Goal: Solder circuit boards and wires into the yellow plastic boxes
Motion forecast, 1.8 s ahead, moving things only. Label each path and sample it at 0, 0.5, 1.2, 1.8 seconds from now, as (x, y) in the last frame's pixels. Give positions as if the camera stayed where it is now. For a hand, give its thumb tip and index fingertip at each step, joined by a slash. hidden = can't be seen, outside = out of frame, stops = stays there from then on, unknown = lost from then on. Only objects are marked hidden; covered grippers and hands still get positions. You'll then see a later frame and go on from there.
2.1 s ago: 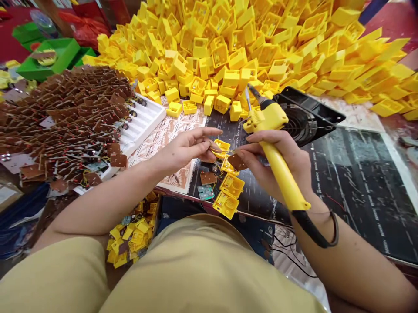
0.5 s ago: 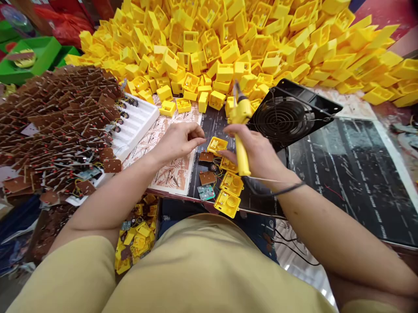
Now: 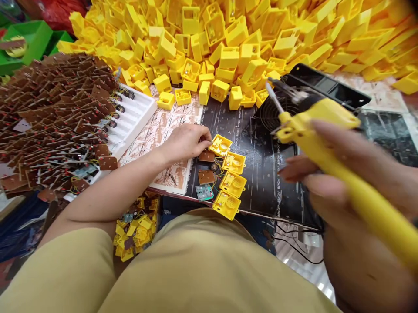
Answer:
yellow soldering gun: (333, 156) (290, 192) (305, 184) (318, 176)
right hand: (276, 166)/(278, 138) (259, 181)/(269, 170) unknown

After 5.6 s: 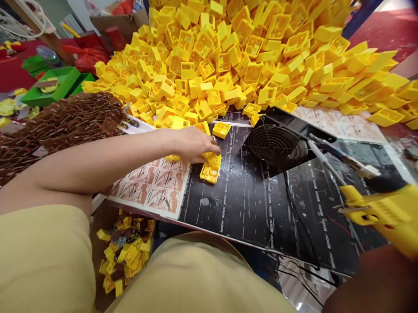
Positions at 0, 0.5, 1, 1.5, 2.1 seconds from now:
yellow soldering gun: hidden (256, 211) (281, 219) (263, 209) (224, 200)
yellow plastic box: (210, 173) (210, 173) (248, 210) (239, 207) hidden
yellow plastic box: (213, 159) (204, 184) (216, 196) (204, 201) (206, 206)
yellow plastic box: hidden hidden hidden (190, 176) (200, 175)
left hand: (205, 161)/(216, 157) (189, 186)/(191, 183) (214, 207)/(226, 189) (198, 212)/(212, 195) (194, 175)/(204, 167)

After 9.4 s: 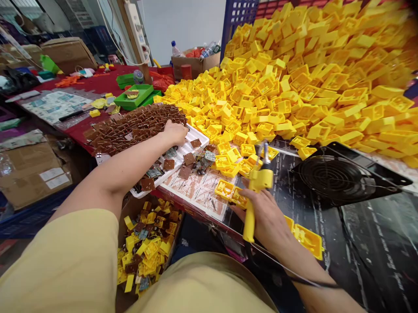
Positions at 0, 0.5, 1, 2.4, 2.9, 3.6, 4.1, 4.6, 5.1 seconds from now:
yellow soldering gun: (255, 193) (243, 191) (315, 226) (261, 202) (277, 221) (316, 268) (327, 267) (314, 267) (336, 264)
yellow plastic box: (240, 198) hidden hidden hidden (262, 214) stops
yellow plastic box: (225, 190) (232, 194) (253, 207) (240, 206) stops
left hand: (187, 142)/(185, 138) (187, 120)/(191, 116) (255, 198)/(258, 185) (229, 200)/(229, 202) (231, 203)/(228, 206) (226, 202)/(227, 205) stops
right hand: (235, 205)/(238, 195) (235, 201)/(228, 195) (268, 213)/(288, 207) (239, 215)/(243, 201) unknown

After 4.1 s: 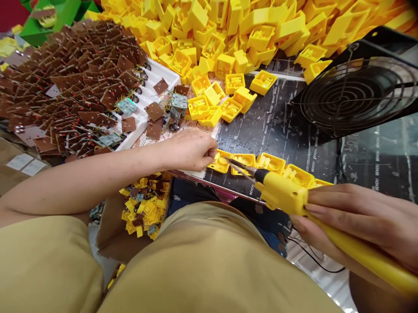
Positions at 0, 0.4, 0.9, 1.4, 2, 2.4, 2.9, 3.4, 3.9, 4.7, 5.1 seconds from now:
yellow soldering gun: (310, 213) (294, 216) (322, 208) (309, 209) (288, 209) (295, 211) (359, 189) (298, 161) (259, 156) (292, 147) (273, 157)
brown circuit board with wires: hidden hidden hidden hidden hidden hidden hidden hidden hidden (242, 152) (226, 156)
yellow plastic box: (244, 164) (244, 164) (244, 164) (244, 164) (244, 164) (244, 164) (244, 164) (244, 164) (231, 163) (227, 165) (227, 165)
left hand: (204, 158)/(206, 162) (205, 157)/(205, 160) (204, 158)/(205, 160) (208, 153)/(207, 153) (209, 153)/(208, 154) (211, 152)/(208, 154) (209, 153)/(208, 154) (222, 176)/(229, 147) (172, 111)/(176, 102) (227, 152)/(229, 119) (231, 140)/(231, 140)
right hand: (284, 211)/(297, 215) (264, 208)/(278, 215) (294, 207)/(303, 201) (288, 204)/(304, 199) (261, 198)/(276, 204) (267, 205)/(282, 208) (325, 214)/(398, 186) (254, 182)/(265, 163) (231, 170)/(233, 156) (242, 158)/(266, 145) (229, 166)/(250, 153)

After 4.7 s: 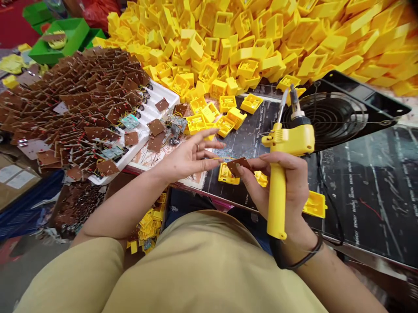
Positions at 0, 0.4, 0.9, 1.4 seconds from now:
yellow soldering gun: (281, 163) (265, 170) (280, 184) hidden
brown circuit board with wires: (239, 166) (225, 169) hidden hidden
left hand: (226, 165)/(226, 136) (231, 156)/(230, 155) (214, 170)/(215, 172) (218, 174)/(217, 175)
right hand: (239, 171)/(260, 161) (228, 178)/(247, 167) (238, 190)/(247, 180) unknown

